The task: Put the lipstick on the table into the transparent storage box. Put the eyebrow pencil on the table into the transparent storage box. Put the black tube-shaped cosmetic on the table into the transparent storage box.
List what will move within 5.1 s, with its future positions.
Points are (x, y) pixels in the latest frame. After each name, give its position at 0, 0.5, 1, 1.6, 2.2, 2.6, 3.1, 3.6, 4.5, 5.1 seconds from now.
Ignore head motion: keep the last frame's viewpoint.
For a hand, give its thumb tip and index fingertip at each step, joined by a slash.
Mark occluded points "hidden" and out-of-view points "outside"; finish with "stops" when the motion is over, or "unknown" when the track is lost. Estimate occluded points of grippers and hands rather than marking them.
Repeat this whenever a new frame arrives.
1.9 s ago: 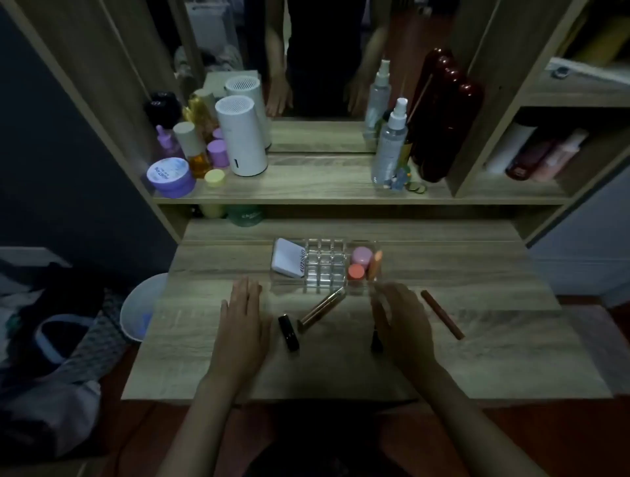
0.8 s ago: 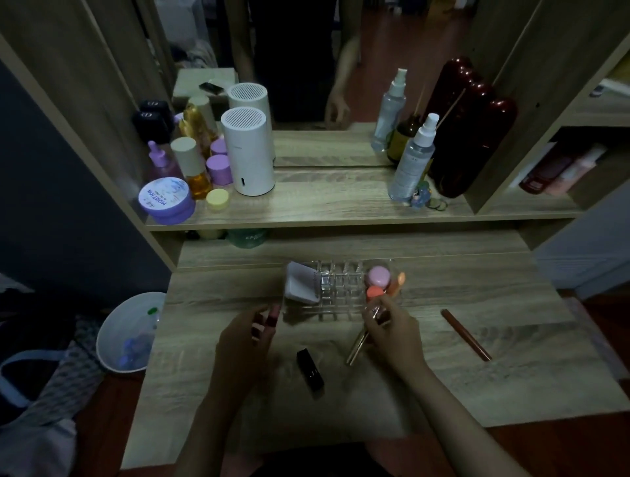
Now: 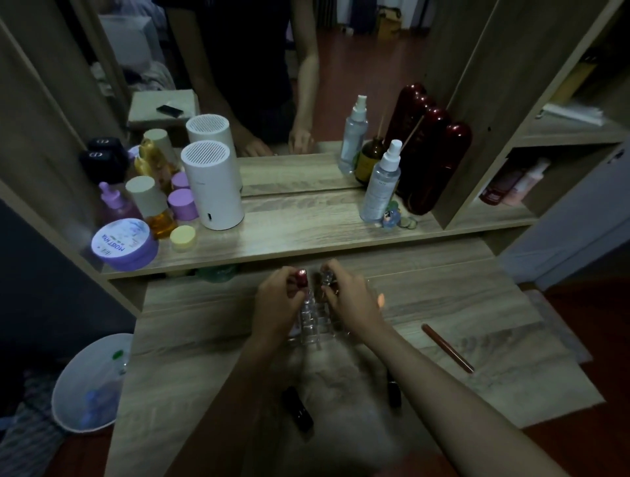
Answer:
pink lip gloss tube: (301, 281) (302, 289) (303, 287) (305, 294) stops
reddish-brown eyebrow pencil: (448, 348) (448, 348) (444, 334) (439, 315) (343, 277) (340, 280) (340, 284) stops
square black lipstick: (297, 409) (297, 409) (297, 409) (297, 409) (297, 409) (297, 410) (291, 381) (290, 331) (302, 305) (308, 308)
black bullet-shaped cosmetic tube: (394, 390) (394, 390) (394, 390) (394, 390) (394, 390) (394, 390) (394, 390) (394, 390) (339, 303) (326, 306)
left hand: (303, 292)/(303, 276) (301, 300)/(300, 285) (304, 290)/(301, 278) (274, 305)/(268, 287) (292, 403)/(273, 383) (303, 395)/(284, 393) (302, 388)/(296, 369) (299, 337)/(295, 323) (299, 312)/(305, 298) (305, 314)/(311, 299)
right hand: (325, 285)/(324, 270) (335, 288)/(334, 251) (427, 348)/(418, 312) (436, 310)/(441, 286) (341, 278)/(345, 261) (339, 285)/(335, 266) (343, 290)/(337, 271) (425, 316)/(426, 311) (338, 302)/(339, 289) (323, 306)/(319, 296)

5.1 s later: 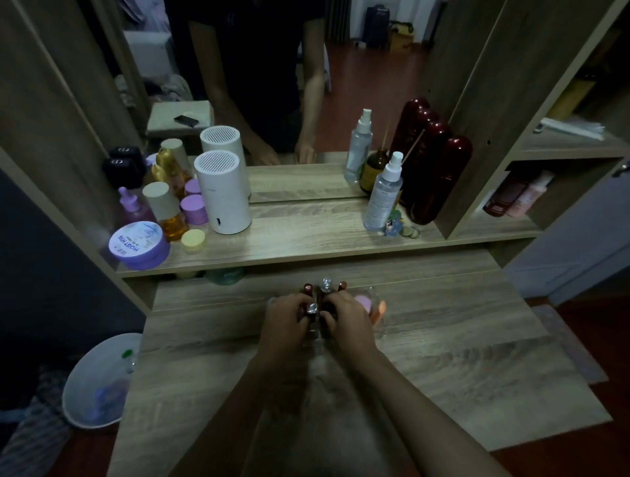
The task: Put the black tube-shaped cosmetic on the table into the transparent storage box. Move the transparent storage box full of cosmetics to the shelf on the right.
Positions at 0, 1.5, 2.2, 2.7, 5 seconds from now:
black bullet-shaped cosmetic tube: (328, 311) (324, 295) (326, 309) stops
left hand: (308, 318)/(314, 304) (311, 291)/(310, 281) (327, 293)/(324, 278) (326, 290)/(324, 277) (268, 331)/(276, 335)
right hand: (325, 310)/(322, 301) (321, 284)/(319, 274) (335, 302)/(334, 272) (340, 282)/(332, 279) (398, 317)/(380, 313)

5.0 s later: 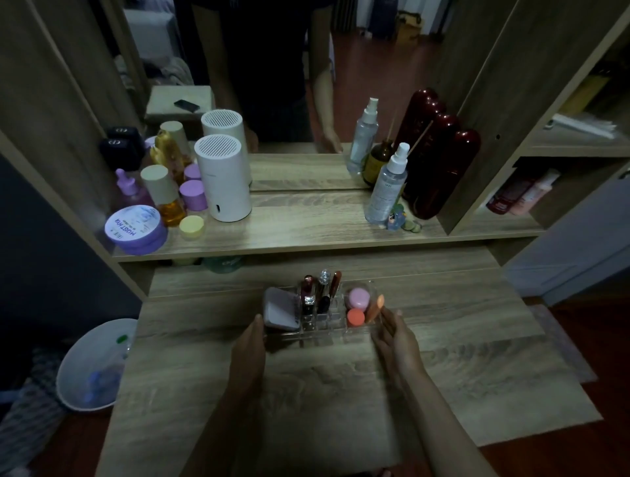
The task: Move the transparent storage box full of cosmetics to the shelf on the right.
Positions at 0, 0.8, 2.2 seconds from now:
pink lip gloss tube: (308, 283) (375, 281) hidden
gold tube with silver cap: (324, 281) (392, 279) hidden
reddish-brown eyebrow pencil: (336, 284) (399, 283) hidden
square black lipstick: (308, 304) (377, 301) hidden
black bullet-shaped cosmetic tube: (324, 302) (392, 299) hidden
transparent storage box: (321, 312) (385, 311) (569, 300)
left hand: (265, 321)/(272, 325) (335, 324)/(331, 314) (598, 225)/(575, 200)
right hand: (396, 312)/(378, 308) (462, 312)/(441, 308) outside

